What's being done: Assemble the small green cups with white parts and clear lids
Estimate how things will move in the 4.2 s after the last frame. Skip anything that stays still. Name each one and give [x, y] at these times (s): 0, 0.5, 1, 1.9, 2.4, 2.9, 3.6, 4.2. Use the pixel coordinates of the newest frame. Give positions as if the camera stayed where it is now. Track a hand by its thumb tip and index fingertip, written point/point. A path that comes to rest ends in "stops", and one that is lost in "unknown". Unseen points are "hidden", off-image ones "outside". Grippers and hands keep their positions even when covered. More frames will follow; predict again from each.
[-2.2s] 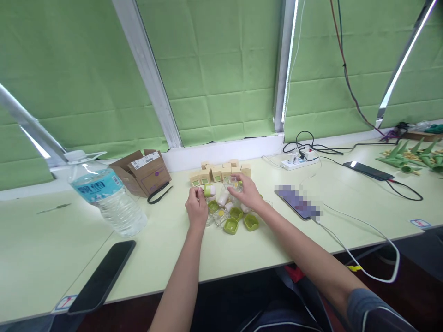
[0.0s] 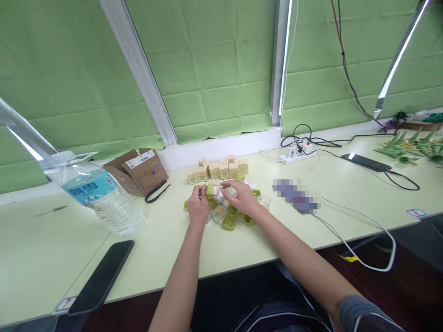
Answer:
left hand: [204, 188]/[206, 191] [206, 188]/[209, 191] [210, 189]/[211, 191] [218, 192]/[217, 185] [219, 193]/[217, 185] [219, 194]/[217, 187] stops
right hand: [223, 191]/[219, 186] [216, 197]/[216, 187] [217, 196]/[217, 183] stops

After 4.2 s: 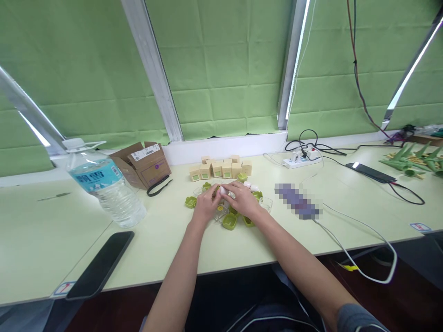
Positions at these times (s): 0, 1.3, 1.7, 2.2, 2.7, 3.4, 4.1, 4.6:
small white insert: [222, 190] [224, 193] [226, 188] [226, 190] [227, 190] [227, 187] [230, 183] [226, 190]
left hand: [219, 191]/[223, 187] [220, 193]/[222, 188] [219, 192]/[222, 183] [221, 196]/[223, 183] [221, 196]/[223, 184] [219, 195]/[219, 182] [216, 192]/[214, 180] [215, 190]/[211, 179]
right hand: [222, 194]/[218, 186] [226, 197]/[220, 188] [225, 192]/[223, 184] [224, 192]/[223, 185] [225, 193]/[224, 187] [227, 191]/[226, 185] [229, 185]/[228, 176] [224, 194]/[223, 187]

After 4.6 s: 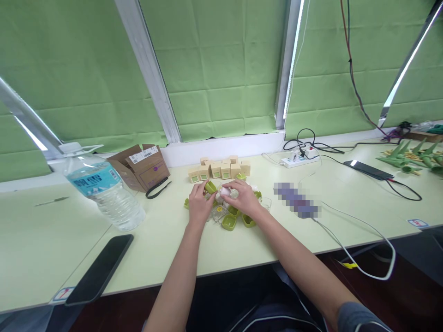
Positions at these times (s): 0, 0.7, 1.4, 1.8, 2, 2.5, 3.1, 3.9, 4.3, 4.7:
small green cup: [210, 187] [206, 186] [207, 187] [207, 187] [207, 187] [215, 187] [221, 193] stops
small white insert: [225, 191] [217, 217] [212, 226] stops
left hand: [214, 191]/[210, 180] [212, 188]/[204, 179] [212, 189]/[206, 181] [212, 190]/[206, 181] [213, 189]/[206, 180] [217, 192]/[214, 181] [220, 198]/[224, 185] [221, 200]/[227, 188] stops
right hand: [223, 195]/[222, 187] [212, 225]/[212, 216] [214, 231]/[211, 225] [211, 226]/[211, 222] [214, 213]/[215, 214] [224, 192]/[220, 190] [223, 195]/[223, 194] [224, 195]/[225, 196] stops

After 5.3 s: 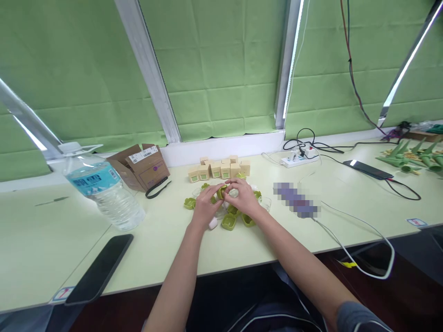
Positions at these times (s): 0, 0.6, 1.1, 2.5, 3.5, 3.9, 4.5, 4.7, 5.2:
small green cup: [222, 193] [222, 193] [222, 191] [207, 186] [208, 188] [208, 188] [209, 189] [208, 188] [192, 198]
left hand: [221, 197]/[224, 185] [221, 198]/[225, 186] [221, 197]/[224, 185] [212, 191]/[208, 180] [213, 190]/[211, 187] [213, 190]/[211, 188] [213, 190]/[211, 189] [213, 190]/[211, 186] [200, 200]/[194, 191]
right hand: [224, 194]/[226, 196] [224, 193]/[223, 195] [224, 194]/[225, 195] [227, 191]/[230, 193] [221, 210]/[224, 211] [218, 218]/[219, 218] [217, 219]/[216, 218] [216, 218]/[216, 217] [216, 212]/[218, 214]

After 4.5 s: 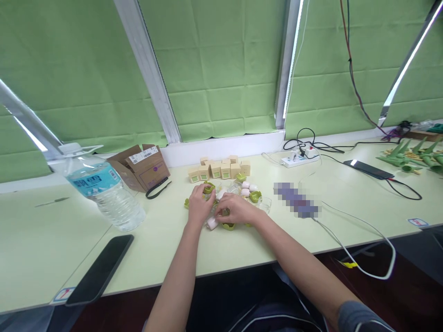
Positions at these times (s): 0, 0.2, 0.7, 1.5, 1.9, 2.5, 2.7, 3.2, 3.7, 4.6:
small green cup: [208, 189] [208, 188] [192, 199] [192, 215] stops
small green cup: [241, 178] [241, 178] [241, 178] [241, 178] [241, 178] [240, 174] [239, 175] [231, 172] [227, 189] [217, 191]
left hand: [213, 191]/[211, 189] [213, 190]/[211, 187] [200, 200]/[193, 191] [196, 221]/[191, 206] [210, 194]/[209, 189] [212, 188]/[216, 187] [213, 189]/[218, 188] [214, 187]/[214, 179] [225, 196]/[225, 183] [225, 194]/[214, 188]
right hand: [217, 220]/[216, 218] [216, 219]/[216, 217] [216, 213]/[218, 214] [226, 190]/[224, 194] [246, 175]/[242, 174] [236, 179]/[238, 173] [238, 179]/[238, 172] [228, 174]/[229, 164] [226, 192]/[223, 177] [217, 209]/[216, 182]

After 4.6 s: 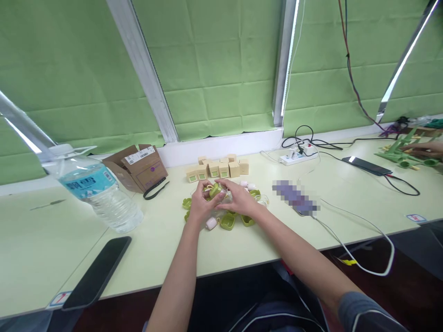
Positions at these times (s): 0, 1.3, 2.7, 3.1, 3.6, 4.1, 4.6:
small green cup: [215, 191] [221, 192] [209, 185] [208, 185] [210, 186] [213, 187] [217, 188]
left hand: [223, 194]/[212, 187] [215, 188]/[215, 194] [203, 185]/[204, 191] [202, 184]/[203, 191] [203, 184]/[204, 191] [207, 185]/[207, 193] [211, 186]/[212, 192]
right hand: [216, 208]/[214, 181] [218, 200]/[217, 183] [224, 190]/[225, 184] [223, 204]/[223, 196] [229, 212]/[233, 206] [225, 206]/[227, 205] [222, 192]/[220, 186]

